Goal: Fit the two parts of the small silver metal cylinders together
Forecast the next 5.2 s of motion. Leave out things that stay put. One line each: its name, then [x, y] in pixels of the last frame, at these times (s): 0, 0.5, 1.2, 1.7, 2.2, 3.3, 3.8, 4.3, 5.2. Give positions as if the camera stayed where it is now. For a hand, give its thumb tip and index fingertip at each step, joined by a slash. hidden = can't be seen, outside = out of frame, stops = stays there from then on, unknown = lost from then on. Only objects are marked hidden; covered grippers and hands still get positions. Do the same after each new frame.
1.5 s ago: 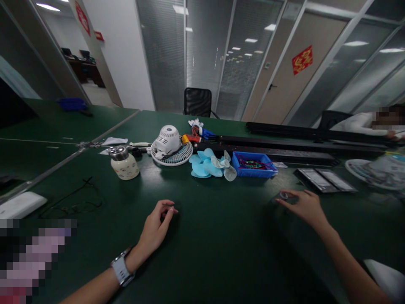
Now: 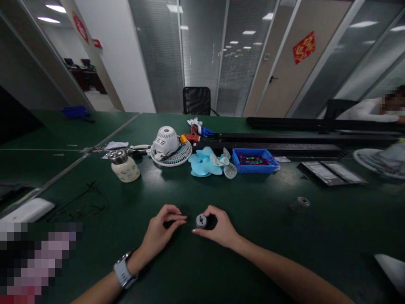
small silver metal cylinder: [201, 222] [201, 223] [202, 222] [202, 222] [262, 190] [277, 188] stops
small silver metal cylinder: [299, 204] [299, 204] [299, 204] [299, 204] [299, 204] [299, 204] [299, 203] [298, 203] [255, 214]
tiny metal cylinder insert: [186, 220] [179, 224] [179, 224] [179, 224] [179, 224] [230, 193] [280, 178] hidden hidden
left hand: [183, 221]/[178, 214] [171, 209]/[174, 206] [183, 223]/[183, 213] [178, 215]/[180, 206] [171, 210]/[177, 209] [167, 208]/[172, 213] [169, 208]/[173, 214] [171, 208]/[174, 214] [183, 222]/[185, 219]
right hand: [194, 233]/[204, 222] [195, 233]/[204, 222] [198, 230]/[201, 219] [199, 230]/[202, 219] [257, 192]/[265, 190] [235, 193]/[230, 192] [283, 181]/[281, 176] [292, 200]/[297, 193] [251, 217]/[249, 203]

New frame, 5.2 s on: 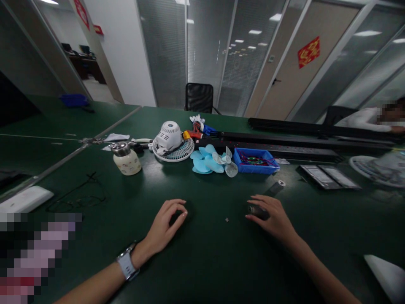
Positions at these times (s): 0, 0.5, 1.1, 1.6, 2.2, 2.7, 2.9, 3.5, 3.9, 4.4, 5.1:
small silver metal cylinder: [256, 211] [251, 214] [210, 213] [210, 212] [209, 212] [275, 204] [291, 205] [290, 206] [290, 206] [290, 206] [292, 194]
tiny metal cylinder insert: [227, 220] [225, 222] [191, 216] [188, 217] [188, 217] [188, 217] [188, 217] [187, 218] [287, 199] [293, 200] hidden
left hand: [185, 216]/[188, 213] [221, 221]/[227, 224] [188, 218]/[190, 211] [175, 200]/[178, 207] [171, 200]/[173, 210] [173, 200]/[176, 206] [173, 200]/[176, 205] [173, 200]/[176, 207] [175, 201]/[177, 207] stops
right hand: [251, 215]/[250, 201] [251, 220]/[248, 208] [207, 222]/[203, 205] [202, 222]/[203, 207] [204, 221]/[205, 207] [267, 207]/[270, 199] [286, 205]/[295, 197] [187, 223]/[186, 214] [286, 203]/[284, 197] [297, 201]/[296, 199] [283, 195]/[295, 179]

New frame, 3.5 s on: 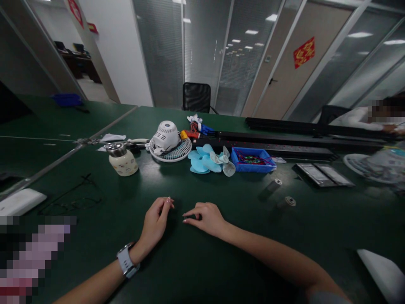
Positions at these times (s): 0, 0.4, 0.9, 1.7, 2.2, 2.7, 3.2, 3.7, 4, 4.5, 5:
small silver metal cylinder: [273, 187] [273, 187] [273, 187] [273, 187] [256, 193] [201, 217] [200, 219] [212, 218] [289, 208] [297, 208] [297, 208]
small silver metal cylinder: [286, 204] [286, 204] [286, 204] [287, 192] stops
tiny metal cylinder insert: hidden hidden hidden hidden [259, 189] [201, 216] [195, 212] [182, 219] [182, 219] [182, 219] [185, 223]
tiny metal cylinder insert: [184, 219] [283, 198] [288, 198] hidden hidden hidden hidden hidden hidden hidden hidden
left hand: [170, 201]/[173, 207] [171, 201]/[174, 208] [172, 202]/[174, 209] [173, 203]/[175, 209] [174, 203]/[176, 210] [195, 222]/[199, 209] [193, 211]/[186, 207] [172, 202]/[172, 195] [168, 198]/[170, 194] [167, 198]/[168, 196] [169, 200]/[169, 198]
right hand: [184, 224]/[183, 214] [281, 201]/[280, 196] [292, 199]/[291, 197] [278, 193]/[291, 178] [254, 196]/[259, 192] [202, 227]/[203, 215] [199, 230]/[203, 218] [215, 225]/[211, 212] [285, 211]/[290, 202] [188, 223]/[183, 207] [194, 222]/[183, 225]

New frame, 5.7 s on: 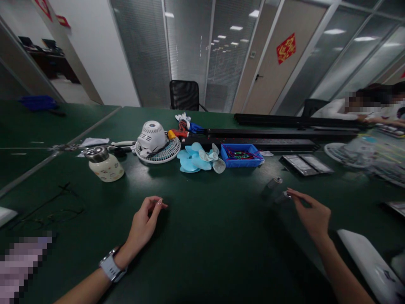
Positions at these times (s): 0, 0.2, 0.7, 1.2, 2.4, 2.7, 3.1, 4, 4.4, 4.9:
small silver metal cylinder: [274, 184] [274, 184] [274, 184] [276, 183] [195, 209] [196, 210] [234, 192] [266, 180] stops
tiny metal cylinder insert: hidden hidden hidden hidden [195, 207] [178, 216] [176, 216] [173, 217] [267, 170] [272, 174]
left hand: [162, 203]/[162, 200] [162, 203]/[162, 201] [163, 203]/[162, 201] [163, 204]/[162, 201] [191, 204]/[187, 198] [176, 214]/[171, 199] [167, 204]/[168, 197] [160, 203]/[167, 208] stops
right hand: [293, 195]/[289, 191] [290, 195]/[285, 191] [289, 194]/[287, 190] [271, 186]/[274, 177] [190, 218]/[190, 205] [192, 219]/[192, 207] [231, 197]/[232, 190] [173, 222]/[172, 215] [264, 170]/[264, 169] [273, 173]/[275, 173]

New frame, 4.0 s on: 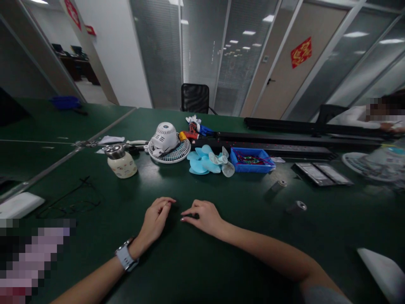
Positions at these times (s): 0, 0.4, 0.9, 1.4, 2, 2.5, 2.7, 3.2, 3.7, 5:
small silver metal cylinder: [297, 209] [297, 209] [297, 209] [297, 207] [199, 224] [196, 224] [239, 214] [294, 202] stops
tiny metal cylinder insert: [182, 217] [278, 176] [283, 181] hidden hidden hidden hidden hidden hidden hidden
left hand: [170, 202]/[176, 207] [173, 202]/[176, 208] [173, 202]/[176, 208] [174, 203]/[174, 213] [197, 226]/[201, 218] [180, 222]/[181, 208] [173, 211]/[176, 200] [166, 202]/[169, 200] [167, 203]/[169, 202] [170, 205]/[170, 202]
right hand: [181, 222]/[180, 214] [276, 176]/[275, 175] [284, 179]/[286, 180] [290, 206]/[292, 195] [191, 234]/[190, 225] [190, 237]/[188, 222] [233, 219]/[231, 209] [259, 211]/[266, 200] [187, 223]/[185, 217] [282, 190]/[290, 180]

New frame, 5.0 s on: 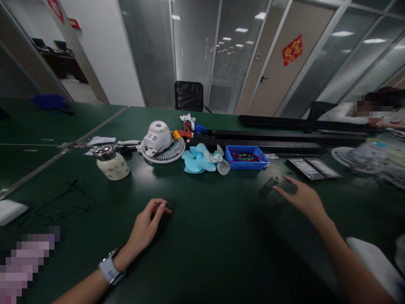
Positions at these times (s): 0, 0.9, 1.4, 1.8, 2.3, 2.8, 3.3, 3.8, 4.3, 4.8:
small silver metal cylinder: [272, 183] [197, 224] [198, 225] [205, 223] [214, 216] [212, 224] [209, 220] [213, 222] [267, 187] [271, 184]
tiny metal cylinder insert: hidden [196, 223] [200, 223] [179, 220] [175, 220] stops
left hand: [165, 206]/[166, 204] [180, 224]/[179, 215] [195, 225]/[192, 216] [177, 223]/[176, 205] [169, 209]/[174, 205] [169, 209]/[175, 206] [170, 209]/[175, 207] [169, 209]/[174, 205] [169, 210]/[172, 205] [164, 204]/[166, 210]
right hand: [276, 186]/[284, 177] [194, 239]/[191, 215] [192, 242]/[193, 223] [201, 236]/[201, 221] [214, 215]/[206, 207] [205, 231]/[212, 219] [201, 224]/[210, 217] [207, 229]/[210, 217] [261, 190]/[263, 184] [218, 203]/[214, 190]

